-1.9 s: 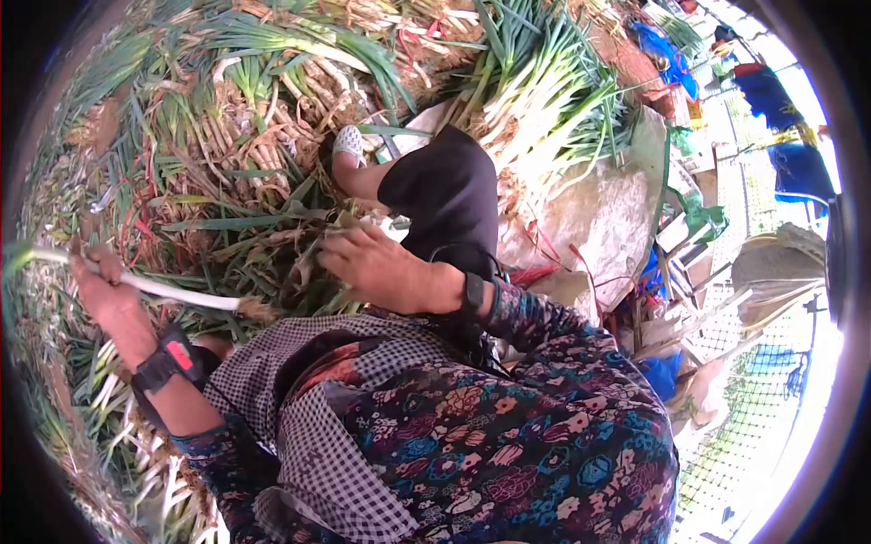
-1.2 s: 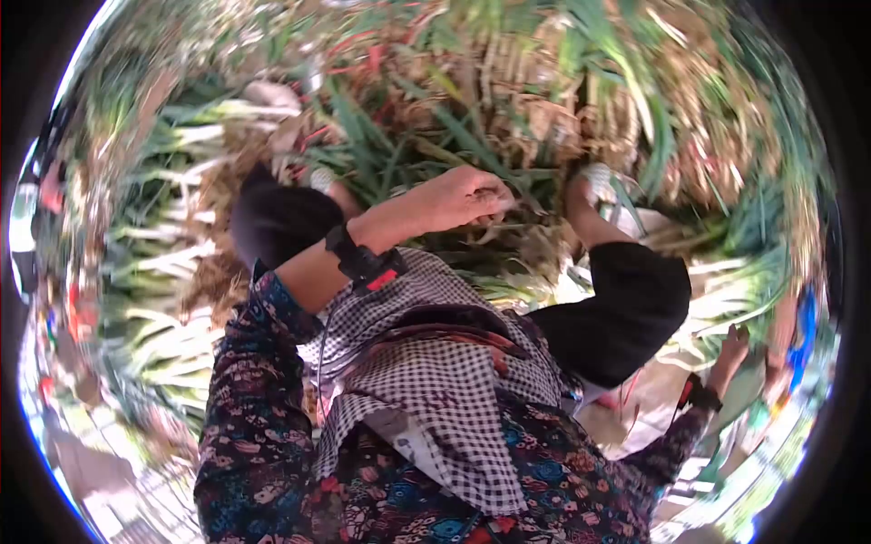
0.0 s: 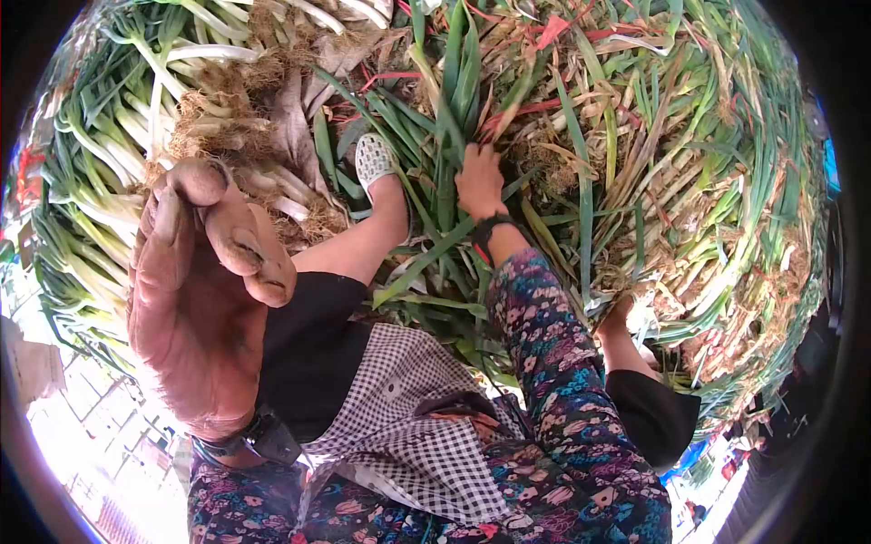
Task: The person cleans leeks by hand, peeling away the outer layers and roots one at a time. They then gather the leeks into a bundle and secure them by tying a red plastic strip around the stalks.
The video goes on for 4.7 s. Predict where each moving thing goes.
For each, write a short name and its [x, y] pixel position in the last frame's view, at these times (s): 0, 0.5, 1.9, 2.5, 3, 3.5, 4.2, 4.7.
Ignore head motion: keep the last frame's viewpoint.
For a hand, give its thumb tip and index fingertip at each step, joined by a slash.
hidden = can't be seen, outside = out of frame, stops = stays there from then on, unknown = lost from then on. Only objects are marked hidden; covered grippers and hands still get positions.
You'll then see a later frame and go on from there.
red plastic strip: [551, 33] [551, 33] [546, 17] [505, 280] [610, 330] [651, 458] [631, 522] [655, 457]
left hand: [165, 215]/[205, 184] [181, 281]/[231, 226] [377, 183]/[402, 204] [455, 270]/[484, 274] [572, 313]/[578, 293] [636, 347]/[634, 320] [581, 427]/[578, 424] [568, 376]/[559, 370]
right hand: [461, 174]/[471, 154] [459, 342]/[459, 343] [532, 50]/[524, 30] [535, 279]/[524, 285] [587, 361]/[587, 356] [656, 471]/[665, 457] outside [694, 479]/[716, 463]

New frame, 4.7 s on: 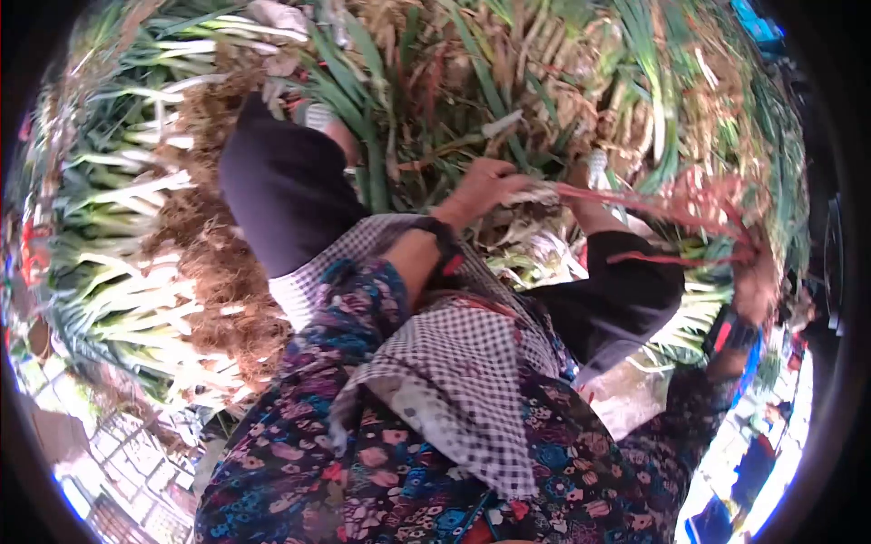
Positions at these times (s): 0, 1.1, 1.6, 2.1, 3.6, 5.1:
red plastic strip: [667, 218] [675, 219] [681, 417] hidden hidden hidden
thin green leek: hidden hidden hidden hidden [444, 33] [446, 88]
left hand: [521, 184]/[513, 186] [519, 130]/[524, 119] [473, 155]/[467, 139] [501, 124]/[493, 121] [404, 77]/[414, 41] [413, 85]/[425, 67]
right hand: [742, 248]/[750, 219] [731, 259]/[730, 256] [687, 442]/[687, 443] [645, 444]/[642, 442] [471, 80]/[474, 73] [434, 176]/[435, 174]

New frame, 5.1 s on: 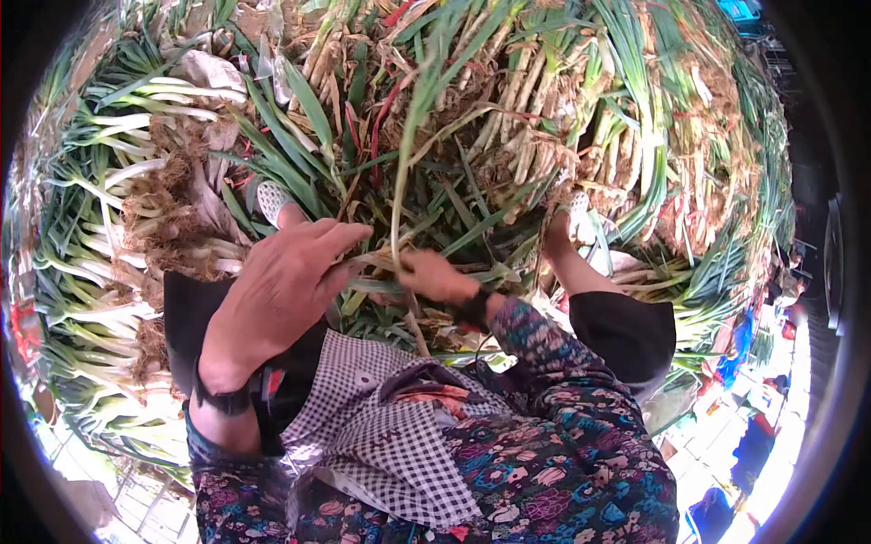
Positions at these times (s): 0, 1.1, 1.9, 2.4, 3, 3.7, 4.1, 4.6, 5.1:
thin green leek: [406, 143] [333, 229] [407, 189] stops
knotted red plastic strip: [377, 65] [377, 65] [377, 65] [377, 65] [394, 57] [381, 55] [392, 55] [392, 45] [391, 43]
left hand: [347, 270]/[358, 232] [456, 288]/[452, 281] [339, 244]/[358, 226] [320, 239]/[342, 234] [344, 95]/[345, 101] [388, 81]/[379, 75] [400, 75]/[394, 74] [382, 47]/[379, 45] [385, 48]/[383, 47]
right hand: [398, 276]/[400, 267] [471, 286]/[465, 287] [414, 79]/[425, 65] [373, 166]/[365, 165] [421, 67]/[419, 61] [421, 59]/[431, 69] [431, 77]/[435, 77] [413, 67]/[425, 60] [415, 57]/[424, 55]

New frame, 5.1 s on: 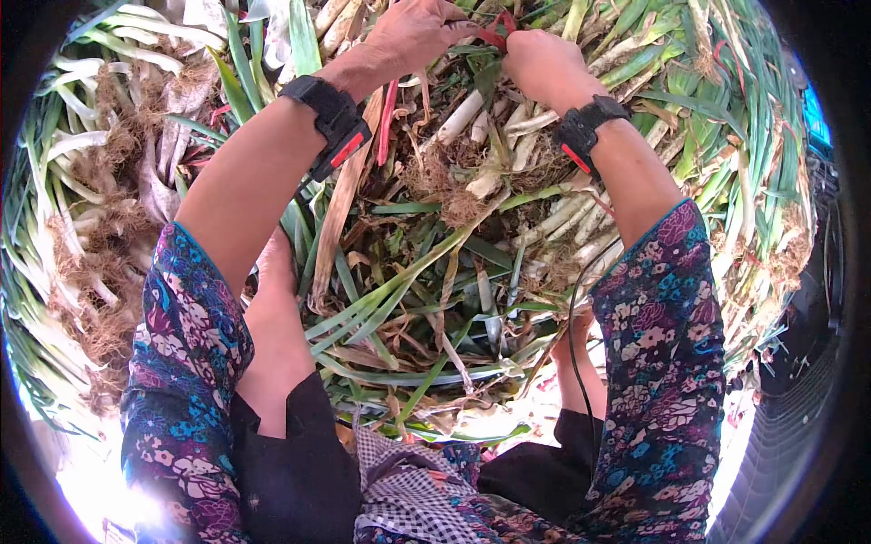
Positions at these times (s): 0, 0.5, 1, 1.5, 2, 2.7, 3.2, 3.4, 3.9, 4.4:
knotted red plastic strip: [495, 37] [485, 57] [498, 39] [524, 57] [536, 49] [531, 65] [552, 78] [583, 57] [622, 62] [606, 104]
left hand: [470, 29]/[464, 24] [433, 32]/[430, 21] [502, 71]/[479, 59] [382, 239]/[364, 216] [530, 67]/[511, 52] [506, 71]/[492, 69] [457, 55]/[459, 60] [491, 72]/[495, 77] [520, 130]/[512, 146] [511, 310]/[508, 301]
right hand: [510, 60]/[523, 61] outside outside outside/[554, 5] outside/[552, 1] outside/[552, 7] [583, 17]/[567, 26] [513, 82]/[510, 64] [521, 157]/[521, 128] [512, 257]/[515, 238]

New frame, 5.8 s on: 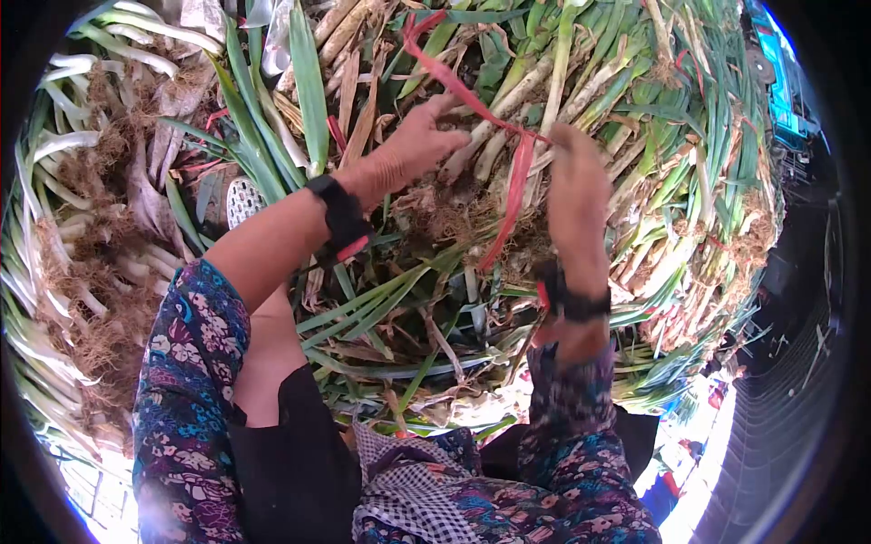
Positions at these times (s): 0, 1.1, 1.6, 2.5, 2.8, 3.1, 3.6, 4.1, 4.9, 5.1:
knotted red plastic strip: [506, 126] [469, 183] [504, 280] outside hidden hidden [99, 483] stops
thick leafy leek: [561, 65] [561, 65] [561, 65] hidden hidden hidden hidden [547, 86] [599, 230] [482, 218]
left hand: [472, 137]/[472, 101] outside outside outside outside outside outside outside [537, 421]/[531, 371] [521, 322]/[506, 317]
right hand: [552, 151]/[555, 134] [497, 253]/[502, 255] [515, 406]/[517, 397] outside [679, 542]/[707, 520] outside/[538, 536] [474, 481]/[480, 463] [544, 184]/[559, 177] [579, 425]/[562, 396] [423, 442]/[409, 421]

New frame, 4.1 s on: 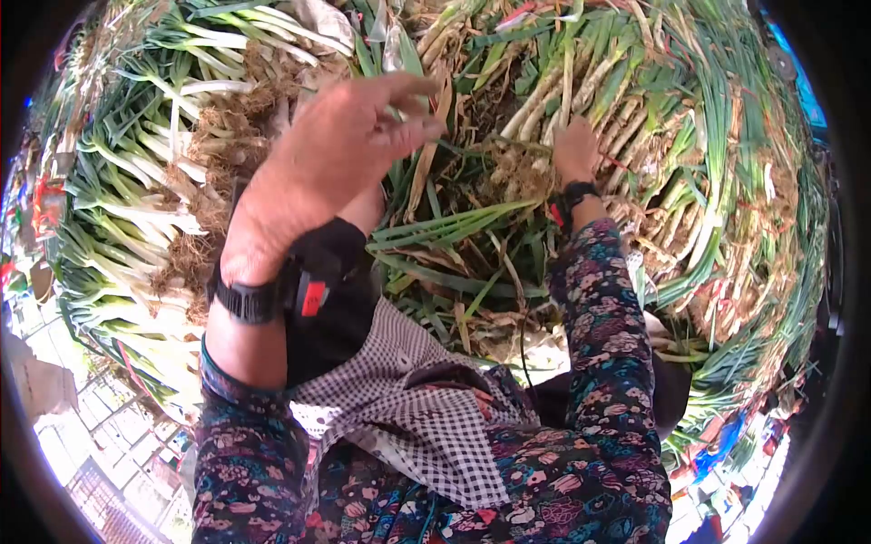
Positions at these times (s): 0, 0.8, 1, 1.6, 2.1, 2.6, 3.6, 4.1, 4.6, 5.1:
thick leafy leek: [568, 79] [620, 155] [542, 158] [611, 184] [627, 216] [563, 211] [547, 215] [548, 242] [542, 189] [538, 188]
left hand: [431, 128]/[432, 90] [556, 195]/[548, 172] [546, 173]/[541, 184] [617, 152]/[637, 126] [599, 255]/[600, 242] [609, 173]/[597, 140] [619, 179]/[610, 161] [611, 206]/[628, 198] [605, 122]/[614, 86] [550, 68]/[548, 51]
right hand: [562, 123]/[573, 121] [601, 234]/[585, 222] [481, 281]/[472, 268] [574, 319]/[588, 300] [626, 315]/[569, 315] [557, 307]/[518, 302] [576, 246]/[557, 212] [530, 275]/[534, 264] [566, 278]/[584, 261] [519, 289]/[548, 258]

